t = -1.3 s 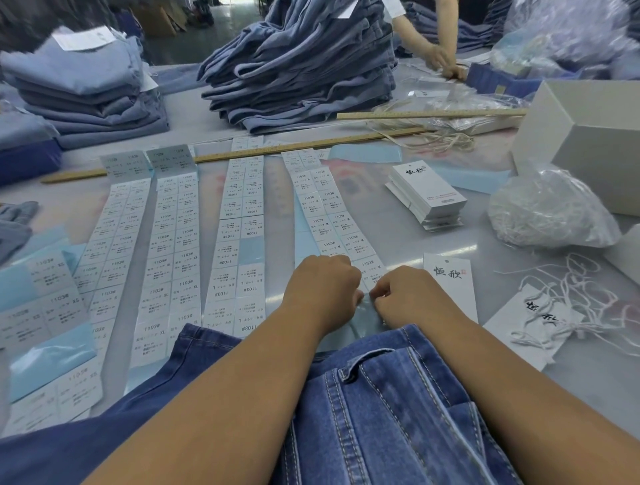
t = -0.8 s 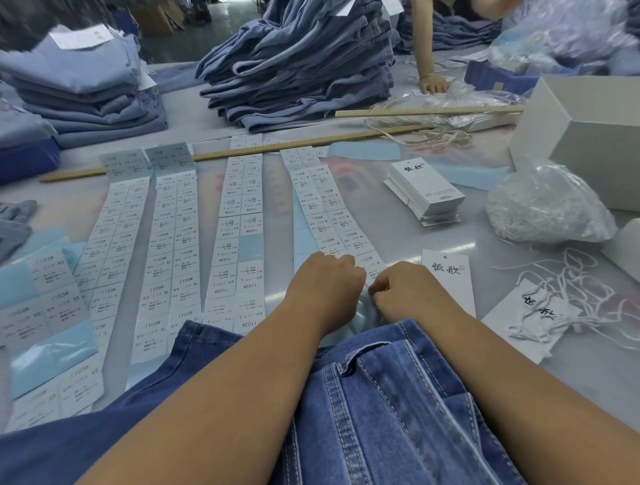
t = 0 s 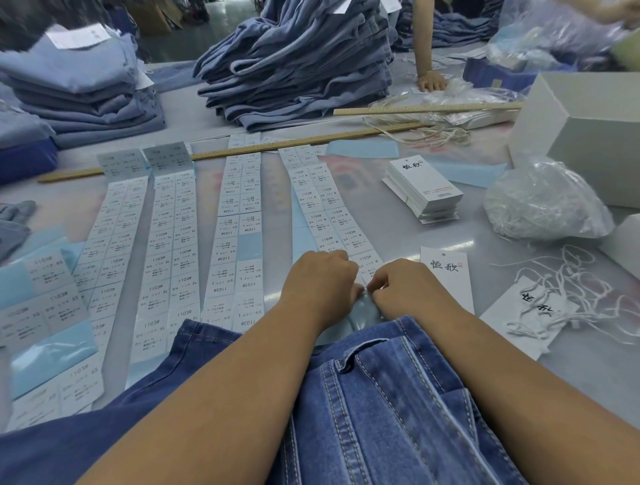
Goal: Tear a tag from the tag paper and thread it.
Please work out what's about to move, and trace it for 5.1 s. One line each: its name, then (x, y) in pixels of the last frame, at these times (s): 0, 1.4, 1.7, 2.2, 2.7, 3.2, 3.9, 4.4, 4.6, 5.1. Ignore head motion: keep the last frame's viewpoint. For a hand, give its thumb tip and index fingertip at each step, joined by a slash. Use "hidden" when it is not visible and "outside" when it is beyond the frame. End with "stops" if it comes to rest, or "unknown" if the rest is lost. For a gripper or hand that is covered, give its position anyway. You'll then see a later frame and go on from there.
small printed sticker label: (367, 266) (368, 262) (367, 262) (367, 263) (360, 262) (346, 248) (377, 226) (534, 258) (597, 252) (502, 282)
left hand: (363, 275)/(348, 272) (366, 263)/(359, 266) (365, 263)/(356, 268) (366, 264)/(357, 272) (352, 254)/(347, 268) (328, 235)/(329, 237) (357, 230)/(362, 224) (495, 329)/(505, 288) (545, 346)/(548, 285) (431, 281)/(436, 289)
right hand: (380, 292)/(363, 295) (370, 267)/(367, 246) (378, 271)/(365, 246) (379, 272)/(369, 234) (388, 279)/(371, 239) (387, 277)/(369, 267) (388, 233)/(379, 245) (535, 236)/(540, 263) (631, 238)/outside (512, 268)/(512, 272)

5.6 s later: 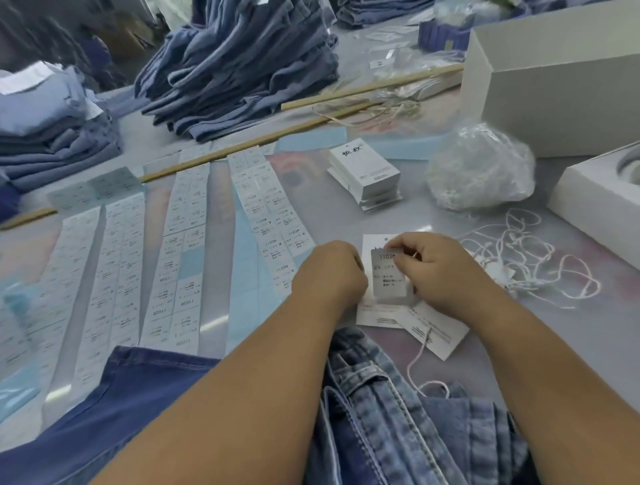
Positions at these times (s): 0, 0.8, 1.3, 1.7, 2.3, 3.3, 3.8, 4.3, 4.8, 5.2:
small printed sticker label: (389, 274) (386, 278) (384, 277) (385, 278) (386, 278) (381, 270) (384, 257) (388, 261) (389, 254) (412, 271)
white card hang tag: (380, 284) (380, 284) (380, 284) (380, 284) (387, 284) (380, 272) (385, 258) (389, 262) (388, 254) (413, 273)
left hand: (353, 275)/(363, 275) (356, 273)/(361, 273) (357, 272)/(363, 272) (353, 270)/(360, 268) (375, 285)/(360, 281) (357, 246)/(366, 254) (352, 245)/(361, 245) (377, 214)/(390, 232) (382, 207)/(380, 238) (404, 237)/(404, 252)
right hand: (396, 253)/(381, 252) (394, 259)/(380, 254) (395, 266)/(381, 248) (389, 271)/(395, 239) (395, 267)/(387, 254) (389, 260)/(405, 228) (401, 243)/(412, 216) (389, 241)/(389, 231) (396, 261)/(397, 277) (491, 307)/(488, 290)

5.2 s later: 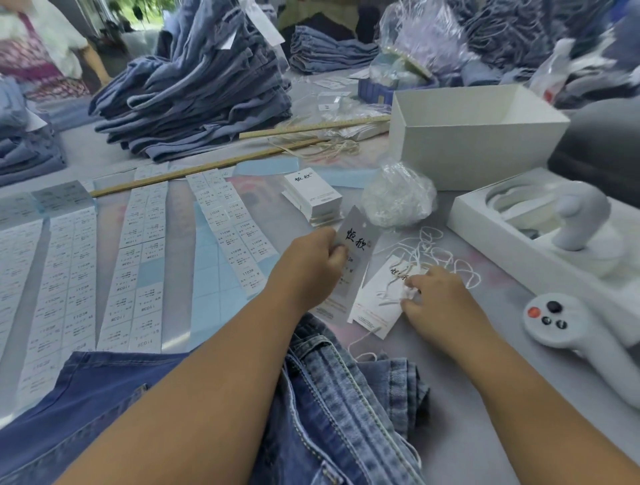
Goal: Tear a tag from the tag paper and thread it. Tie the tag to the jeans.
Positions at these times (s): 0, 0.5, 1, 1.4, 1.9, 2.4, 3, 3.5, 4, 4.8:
small printed sticker label: (348, 268) (349, 270) (342, 254) (320, 267) (301, 305) (272, 437) outside hidden hidden hidden
white card hang tag: (348, 267) (348, 267) (342, 247) (318, 260) (296, 295) (242, 363) outside outside outside outside
white tag string: (412, 291) (397, 299) (376, 315) (368, 289) (371, 402) (271, 416) (327, 470) outside outside outside
dark blue jeans: (275, 430) (275, 430) (275, 430) (275, 430) (275, 430) (275, 430) (275, 430) (275, 430) outside outside
left hand: (342, 242)/(342, 254) (340, 249)/(345, 251) (329, 231)/(341, 226) (304, 239)/(288, 193) (308, 301)/(322, 313) (281, 442)/(278, 435) outside outside/(320, 399) outside outside
right hand: (407, 297)/(406, 286) (390, 300)/(384, 302) (389, 303)/(386, 310) (376, 265)/(373, 277) (322, 301)/(324, 284) (266, 404)/(282, 440) (312, 425)/(317, 466) (325, 454)/outside outside outside

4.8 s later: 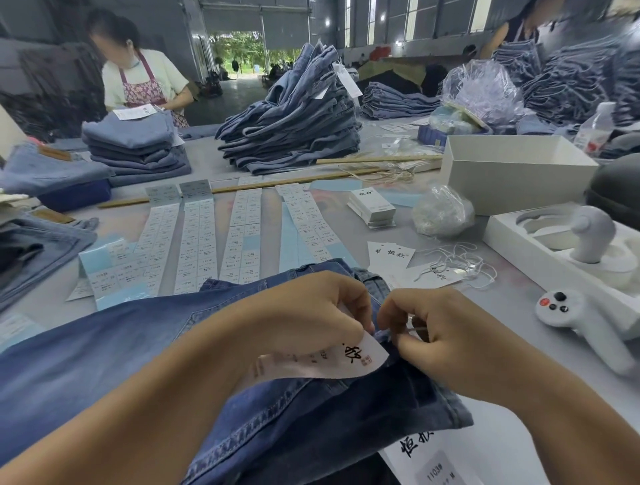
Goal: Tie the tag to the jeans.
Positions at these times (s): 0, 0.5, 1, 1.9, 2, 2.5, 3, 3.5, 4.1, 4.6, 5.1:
small printed sticker label: hidden (317, 362) (315, 376) (301, 364) (300, 365) (280, 369) (289, 356) (307, 361) (312, 350) hidden hidden
white card hang tag: (315, 360) (315, 363) (308, 385) (298, 370) (298, 374) (278, 377) (285, 365) (306, 366) (311, 356) (298, 349) (294, 338)
white tag string: (412, 329) (409, 327) (403, 321) (393, 310) (394, 311) (376, 307) (352, 282) (356, 274) (349, 277) (344, 280) (347, 286)
dark blue jeans: (245, 405) (241, 409) (241, 382) (213, 315) (214, 317) (190, 319) (180, 326) (180, 332) (197, 339) (195, 347) (194, 350)
left hand: (358, 329)/(374, 330) (365, 334)/(367, 326) (353, 322)/(371, 321) (373, 300)/(372, 307) (376, 305)/(376, 309) (361, 311)/(372, 311) (344, 277)/(352, 285) (332, 269)/(346, 270) (348, 264)/(352, 272) (348, 265)/(353, 288) (341, 281)/(355, 293)
right hand: (399, 335)/(379, 338) (382, 331)/(364, 325) (378, 316)/(383, 320) (375, 310)/(377, 307) (377, 310)/(377, 307) (371, 304)/(381, 308) (349, 290)/(352, 302) (348, 292)/(335, 305) (349, 286)/(338, 301) (341, 285)/(333, 295) (351, 287)/(342, 303)

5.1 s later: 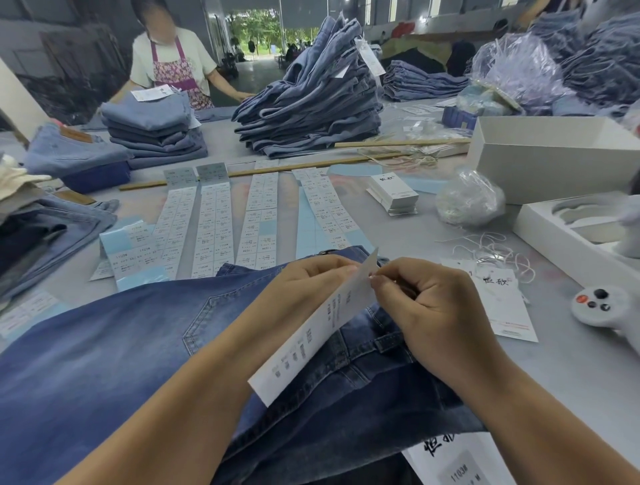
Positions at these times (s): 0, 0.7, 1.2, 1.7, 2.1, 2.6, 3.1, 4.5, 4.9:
small printed sticker label: hidden (351, 336) (351, 354) (349, 369) (351, 361) (351, 358) (355, 360) (335, 374) (334, 367)
white card hang tag: (316, 330) (343, 348) (348, 358) (348, 374) (348, 368) (346, 367) (352, 366) (335, 376) (334, 370)
white tag string: (373, 276) hidden hidden (381, 287) (390, 297) (435, 301) (443, 298) (398, 302) (402, 295)
dark blue jeans: (212, 338) (212, 340) (207, 339) (218, 345) (219, 358) stops
left hand: (368, 271)/(382, 284) (365, 279)/(376, 279) (369, 278)/(373, 285) (371, 273)/(374, 285) (377, 279)/(386, 289) (401, 273)/(413, 283) (417, 279)/(423, 275) (400, 283)/(409, 287) (397, 289)/(408, 292)
right hand: (376, 277)/(366, 294) (369, 284)/(377, 311) (378, 288)/(384, 312) (404, 307)/(391, 302) (449, 336)/(434, 324) (460, 337)/(420, 306) (442, 299)/(449, 286) (399, 294)/(392, 297) (389, 297)/(399, 283)

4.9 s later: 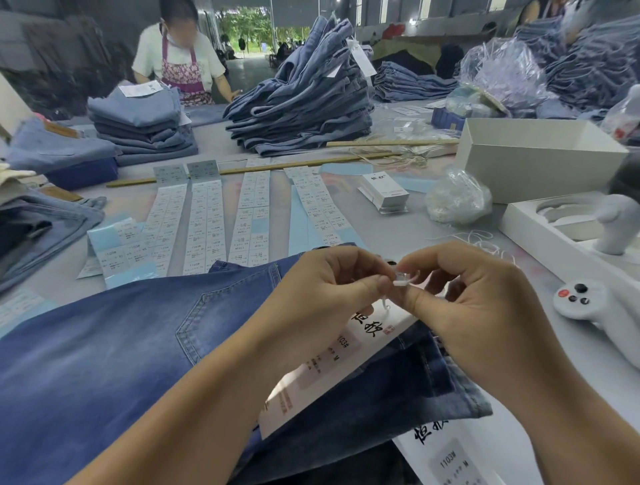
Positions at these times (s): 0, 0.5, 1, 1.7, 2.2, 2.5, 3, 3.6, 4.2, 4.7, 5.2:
small printed sticker label: (328, 358) (323, 358) (325, 367) hidden hidden hidden hidden hidden hidden (320, 345) (316, 358)
white card hang tag: (328, 361) (324, 361) (330, 369) (363, 337) (375, 334) (378, 332) (376, 332) (345, 348) (347, 347) (322, 347) (312, 365)
white tag string: (394, 288) (387, 295) (389, 279) (391, 274) (395, 281) (399, 282) (401, 286) (396, 285) (395, 292) (383, 297) (357, 322)
left hand: (389, 282)/(400, 284) (387, 282)/(396, 286) (380, 271)/(392, 273) (389, 268)/(398, 265) (398, 276)/(395, 256) (401, 278)/(396, 257) (406, 279)/(401, 258) (395, 279)/(399, 269) (394, 280)/(400, 264) (366, 277)/(369, 278) (319, 329)/(317, 323)
right hand: (382, 290)/(391, 276) (397, 285)/(386, 273) (406, 269)/(393, 253) (404, 276)/(392, 266) (404, 279)/(393, 269) (408, 275)/(398, 265) (408, 277)/(392, 271) (406, 278)/(394, 272) (402, 287)/(393, 279) (379, 292)/(387, 291) (339, 327)/(346, 325)

